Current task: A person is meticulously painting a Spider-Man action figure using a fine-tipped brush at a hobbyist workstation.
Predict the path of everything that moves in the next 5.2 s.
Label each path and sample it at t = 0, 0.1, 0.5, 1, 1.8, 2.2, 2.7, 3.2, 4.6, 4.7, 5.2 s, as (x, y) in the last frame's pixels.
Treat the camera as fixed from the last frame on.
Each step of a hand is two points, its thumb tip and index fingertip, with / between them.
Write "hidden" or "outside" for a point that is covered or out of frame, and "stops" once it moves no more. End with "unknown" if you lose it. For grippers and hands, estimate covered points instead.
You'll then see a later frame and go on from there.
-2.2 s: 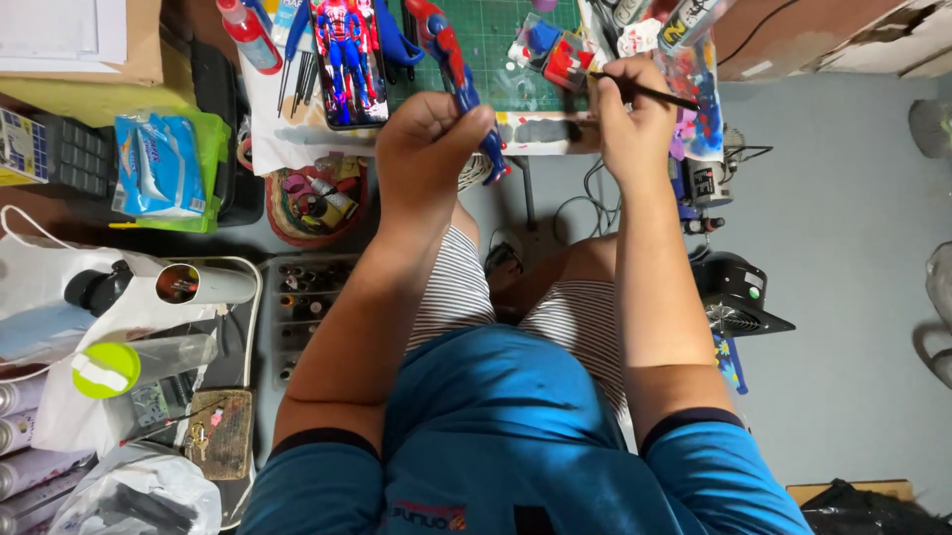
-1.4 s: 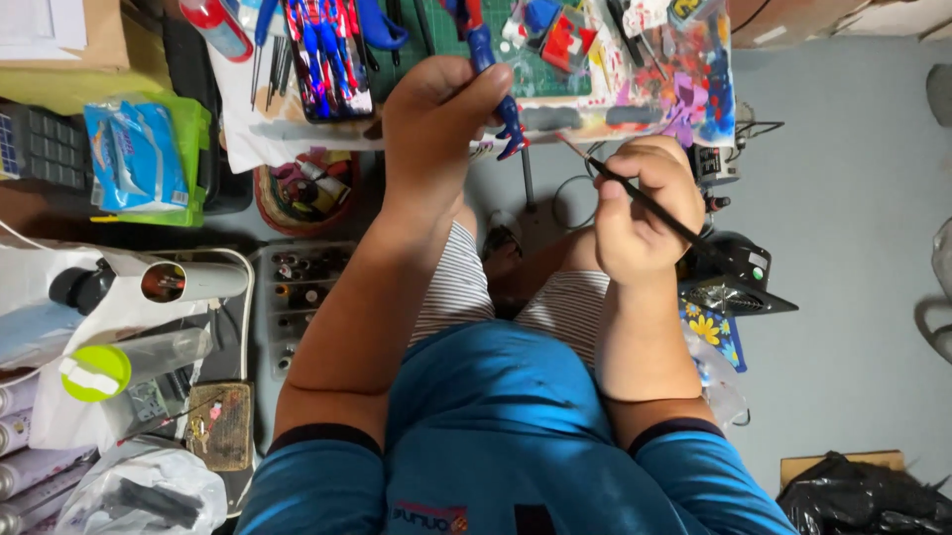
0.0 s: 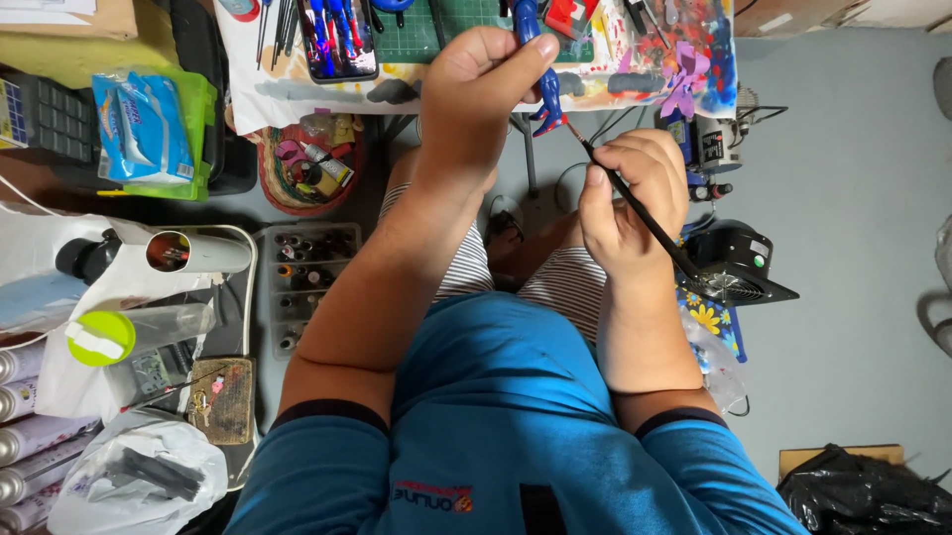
red and blue Spider-Man action figure: (525, 18) (524, 18) (522, 19) (526, 19) (526, 22) (527, 21) (528, 23) (528, 23) (530, 21) (530, 22) (482, 22)
black fine-tipped paintbrush: (632, 201) (631, 201) (628, 198) (632, 200) (630, 202) (629, 203) (632, 205) (631, 204) (633, 203) (637, 203) (675, 78)
left hand: (548, 43)/(532, 71) (546, 44)/(530, 72) (544, 44)/(530, 76) (546, 46)/(529, 80) (549, 47)/(536, 77) (549, 49)/(532, 79) (549, 48)/(531, 82) (550, 50)/(533, 80) (553, 47)/(531, 82) (549, 49)/(531, 82) (502, 55)/(495, 89)
right hand: (597, 165)/(600, 159) (596, 166)/(600, 157) (592, 165)/(597, 158) (598, 166)/(602, 157) (595, 172)/(597, 163) (592, 169)/(595, 162) (596, 173)/(600, 165) (596, 169)/(601, 160) (598, 169)/(601, 162) (602, 171)/(605, 164) (650, 67)/(650, 61)

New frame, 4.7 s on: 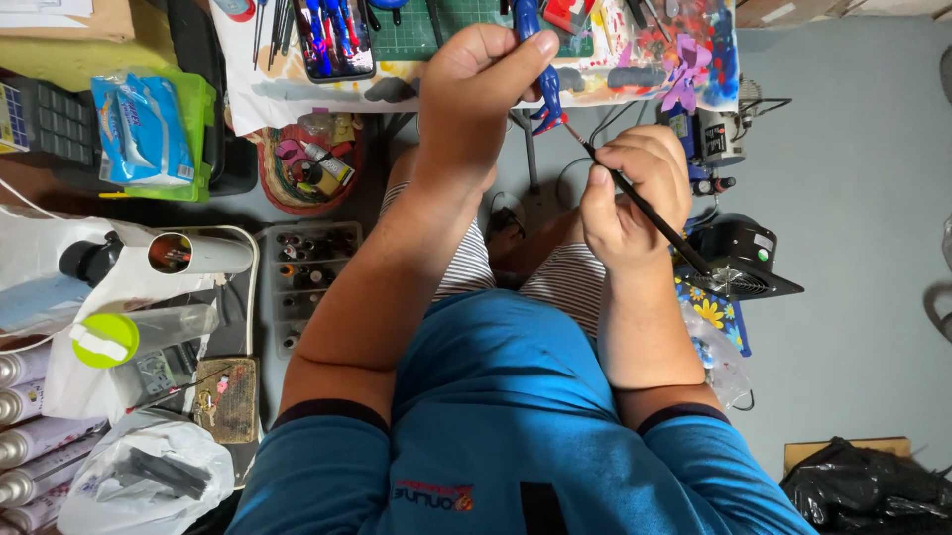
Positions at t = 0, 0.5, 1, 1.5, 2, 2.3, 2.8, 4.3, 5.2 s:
red and blue Spider-Man action figure: (525, 15) (477, 16) (460, 12) (514, 18) (530, 28) (530, 28) (533, 28) outside (558, 5)
black fine-tipped paintbrush: (637, 198) (674, 70) (649, 8) (670, 188) (654, 195) (652, 194) (655, 195) (715, 90) (668, 151)
left hand: (545, 42)/(528, 76) (498, 50)/(492, 84) (486, 42)/(473, 86) (535, 57)/(516, 81) (553, 67)/(528, 89) (553, 67)/(527, 92) (553, 68)/(530, 88) (520, 11)/(483, 29) (570, 44)/(516, 64)
right hand: (601, 166)/(604, 159) (649, 60)/(649, 54) (619, 8)/(618, 2) (624, 167)/(627, 163) (608, 169)/(609, 166) (605, 165)/(604, 164) (611, 165)/(609, 166) (660, 73)/(661, 79) (624, 132)/(619, 133)

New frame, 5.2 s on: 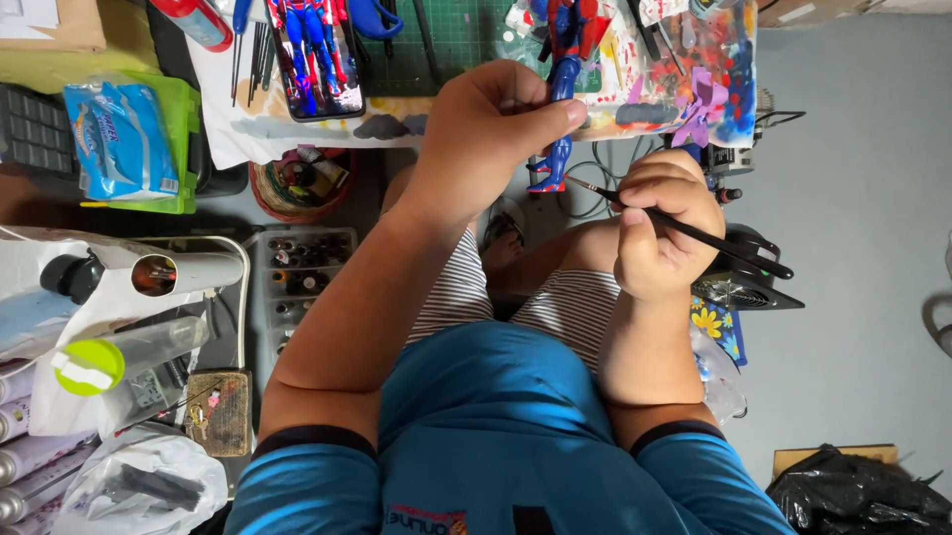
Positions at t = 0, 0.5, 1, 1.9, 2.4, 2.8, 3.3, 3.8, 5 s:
red and blue Spider-Man action figure: (565, 68) (567, 70) (567, 71) (568, 73) (569, 72) (570, 74) (567, 74) (562, 73) (547, 74)
black fine-tipped paintbrush: (680, 226) (682, 229) (681, 227) (678, 229) (683, 229) (680, 228) (681, 227) (688, 225) (690, 256)
left hand: (577, 109)/(517, 130) (578, 111)/(519, 132) (578, 113)/(516, 132) (579, 115)/(519, 137) (580, 115)/(517, 136) (581, 116)/(518, 137) (578, 115)/(517, 133) (574, 115)/(516, 132) (547, 137)/(536, 126)
right hand: (633, 202)/(627, 200) (633, 203)/(630, 202) (633, 201)/(629, 200) (626, 203)/(622, 202) (633, 202)/(630, 203) (631, 199)/(625, 201) (634, 200)/(628, 202) (642, 200)/(637, 199) (657, 223)/(654, 216)

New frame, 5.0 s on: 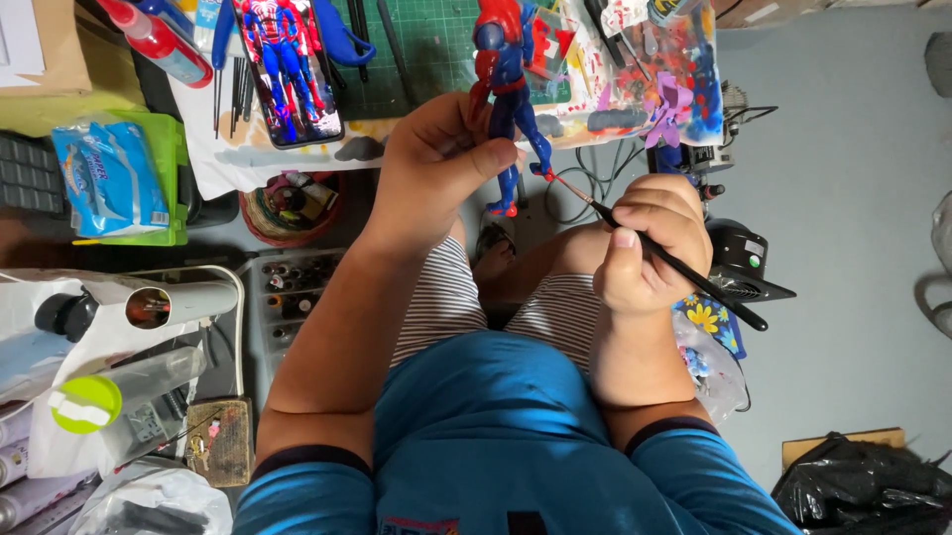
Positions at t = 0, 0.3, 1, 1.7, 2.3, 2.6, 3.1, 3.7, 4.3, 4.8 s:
red and blue Spider-Man action figure: (509, 89) (510, 91) (510, 91) (510, 91) (510, 91) (510, 92) (504, 88) (471, 80) (430, 71) (423, 63)
black fine-tipped paintbrush: (660, 253) (659, 251) (658, 251) (657, 249) (660, 250) (661, 252) (685, 246) (721, 210) (654, 106) (608, 62)
left hand: (514, 149)/(503, 139) (514, 151)/(500, 142) (516, 151)/(501, 140) (515, 152)/(504, 141) (516, 150)/(505, 139) (515, 152)/(501, 140) (510, 149)/(508, 130) (484, 125)/(486, 117) (434, 107)/(446, 114) (424, 95)/(440, 103)
right hand: (626, 224)/(623, 216) (622, 222)/(620, 215) (622, 222)/(619, 215) (622, 221)/(620, 214) (626, 221)/(621, 213) (628, 224)/(622, 216) (654, 227)/(650, 219) (696, 188)/(699, 186) (618, 93)/(615, 87) (578, 57)/(573, 50)

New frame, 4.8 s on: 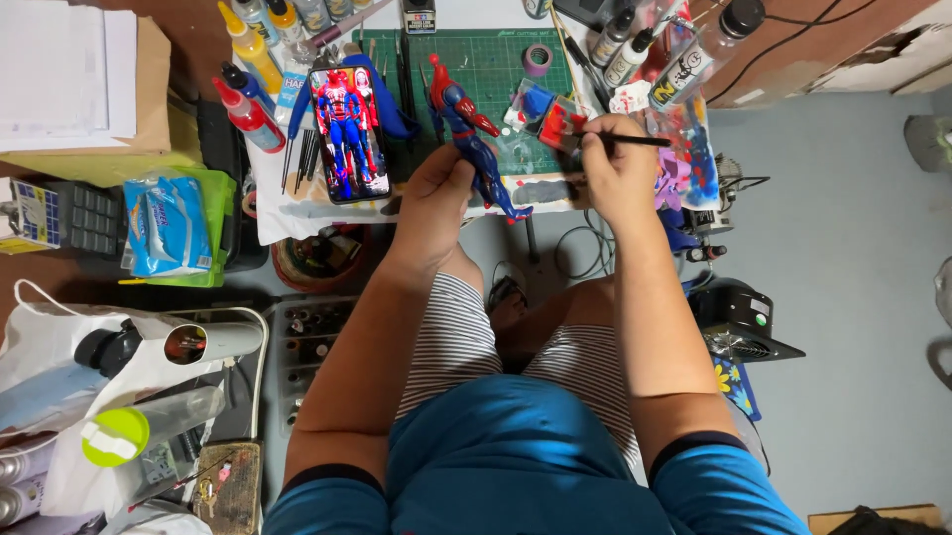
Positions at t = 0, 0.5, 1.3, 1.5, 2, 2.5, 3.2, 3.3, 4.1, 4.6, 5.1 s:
red and blue Spider-Man action figure: (466, 137) (496, 200) (541, 205) (542, 211) (536, 225) (487, 172) (486, 142) (485, 145) (476, 150) stops
black fine-tipped paintbrush: (617, 138) (728, 297) (796, 404) (740, 402) (714, 407) (730, 445) (698, 404) stops
left hand: (465, 161)/(477, 168) (506, 222)/(531, 244) (559, 255)/(540, 255) (560, 251)/(538, 246) (567, 250)/(542, 254) (558, 208)/(539, 232) (546, 175)/(522, 184) (550, 175)/(520, 188) (545, 176)/(514, 195) (544, 177)/(517, 193) (546, 176)/(518, 184)
right hand: (591, 134)/(587, 128) (692, 289)/(692, 274) (749, 381)/(755, 367) (683, 370)/(688, 357) (658, 373)/(659, 356) (692, 388)/(706, 381) (663, 339)/(665, 333) (662, 337)/(663, 331) (652, 328)/(649, 322) stops

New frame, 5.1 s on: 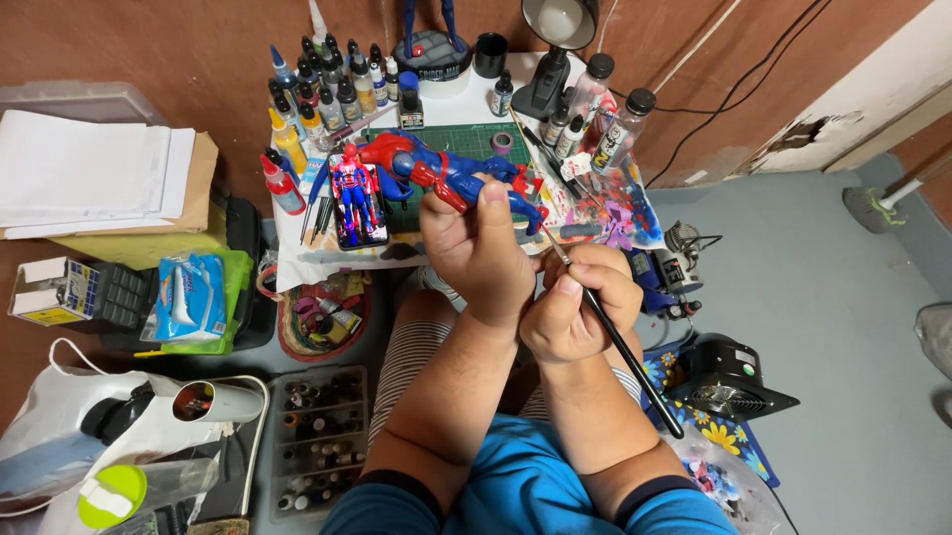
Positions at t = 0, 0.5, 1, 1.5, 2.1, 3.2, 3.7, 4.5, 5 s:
black fine-tipped paintbrush: (613, 333) (612, 331) (612, 332) (612, 332) (614, 335) (615, 334) (615, 333) (619, 334) (610, 216)
left hand: (493, 188)/(475, 196) (490, 188)/(474, 196) (493, 187)/(475, 194) (494, 187)/(477, 193) (496, 185)/(478, 191) (497, 186)/(478, 193) (502, 185)/(480, 190) (497, 184)/(485, 195) (469, 181)/(460, 187)
right hand: (574, 275)/(573, 275) (572, 273)/(573, 275) (576, 274)/(575, 276) (574, 275)/(575, 278) (575, 276)/(575, 282) (575, 276)/(573, 281) (579, 278)/(576, 283) (579, 280)/(579, 283) (570, 204)/(570, 201)

